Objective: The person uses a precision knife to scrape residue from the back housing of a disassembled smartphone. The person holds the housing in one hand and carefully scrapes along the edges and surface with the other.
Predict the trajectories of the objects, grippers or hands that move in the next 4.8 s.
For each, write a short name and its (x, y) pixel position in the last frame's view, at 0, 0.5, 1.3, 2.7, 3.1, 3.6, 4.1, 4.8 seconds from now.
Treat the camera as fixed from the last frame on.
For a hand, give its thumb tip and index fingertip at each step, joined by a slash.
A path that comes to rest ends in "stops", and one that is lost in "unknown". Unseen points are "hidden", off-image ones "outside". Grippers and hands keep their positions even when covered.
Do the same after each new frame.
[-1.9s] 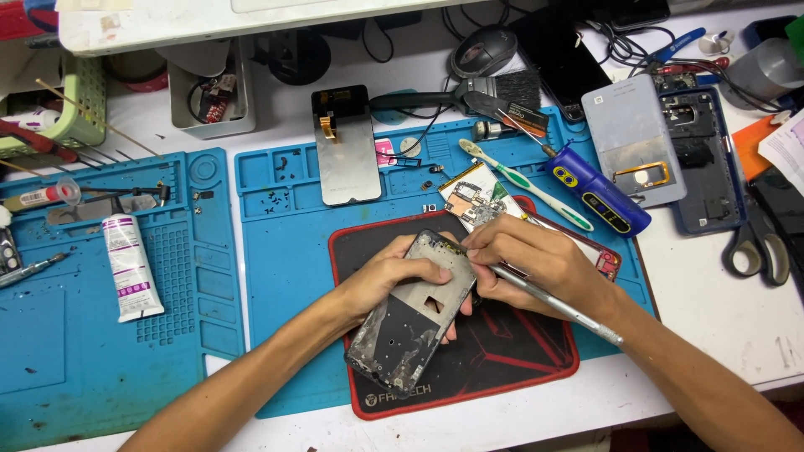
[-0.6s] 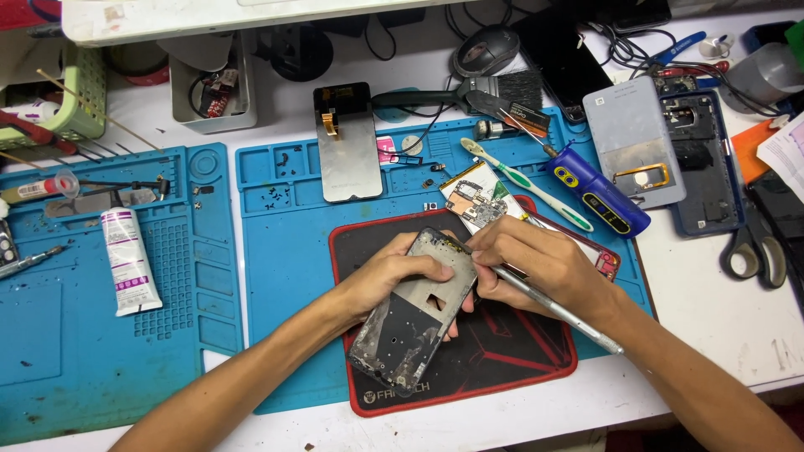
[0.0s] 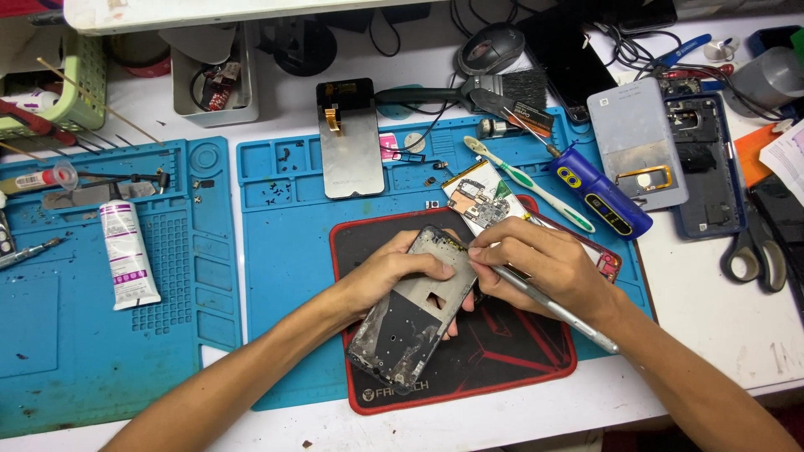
grey and black phone housing frame: (412, 309) (412, 310) (412, 311) (409, 310) (408, 318) (415, 323) (464, 237) (388, 272)
silver precision knife: (550, 304) (546, 309) (543, 296) (537, 300) (558, 289) (537, 261) (601, 231) (522, 298)
left hand: (461, 271)/(463, 243) (460, 273)/(463, 246) (462, 277)/(466, 248) (454, 273)/(462, 245) (443, 283)/(455, 258) (464, 298)/(464, 268) (447, 258)/(483, 238) (448, 278)/(470, 255)
right hand: (474, 260)/(479, 265) (468, 259)/(477, 266) (465, 255)/(468, 260) (468, 260)/(474, 269) (472, 265)/(473, 268) (474, 247)/(467, 236) (536, 187)/(536, 192) (478, 248)/(487, 257)

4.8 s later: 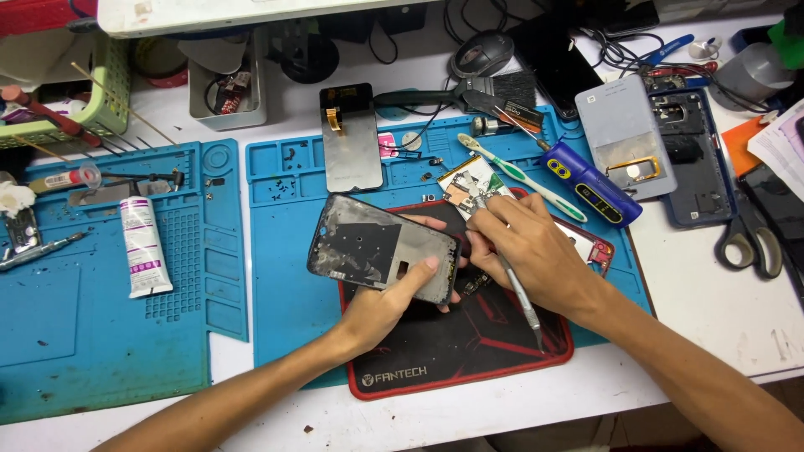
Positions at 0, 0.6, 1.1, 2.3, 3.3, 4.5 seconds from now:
grey and black phone housing frame: (383, 250) (352, 251) (359, 255) (357, 255) (356, 243) (365, 241)
silver precision knife: (514, 279) (493, 295) (502, 291) (494, 293) (494, 292) (540, 280)
left hand: (439, 253)/(461, 234) (410, 243)/(429, 227) (413, 244)/(427, 227) (411, 246)/(446, 271) (408, 242)/(438, 250) (416, 244)/(442, 248)
right hand: (470, 233)/(479, 241) (457, 268)/(445, 250) (454, 257)/(461, 245) (448, 261)/(454, 253) (449, 257)/(458, 260) (467, 243)/(471, 241)

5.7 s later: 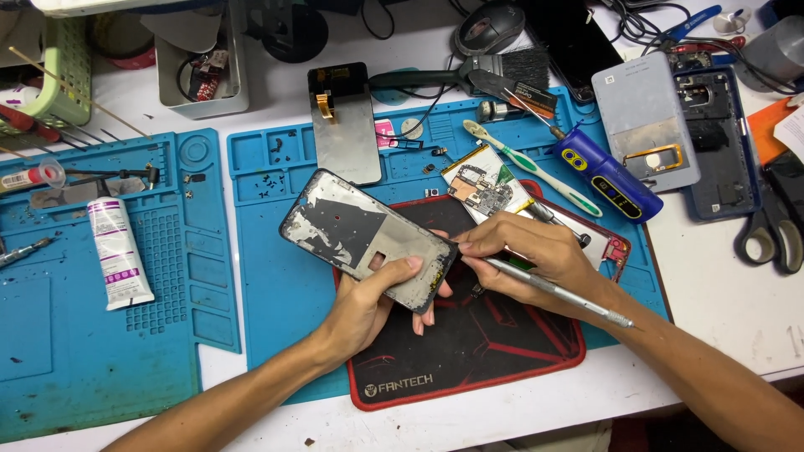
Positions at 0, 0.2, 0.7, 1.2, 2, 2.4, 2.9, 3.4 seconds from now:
left hand: (416, 259)/(442, 262) (414, 256)/(440, 232) (412, 257)/(437, 229) (413, 259)/(438, 236) (413, 255)/(432, 269) (413, 252)/(428, 268) (412, 252)/(427, 265) (412, 252)/(433, 251)

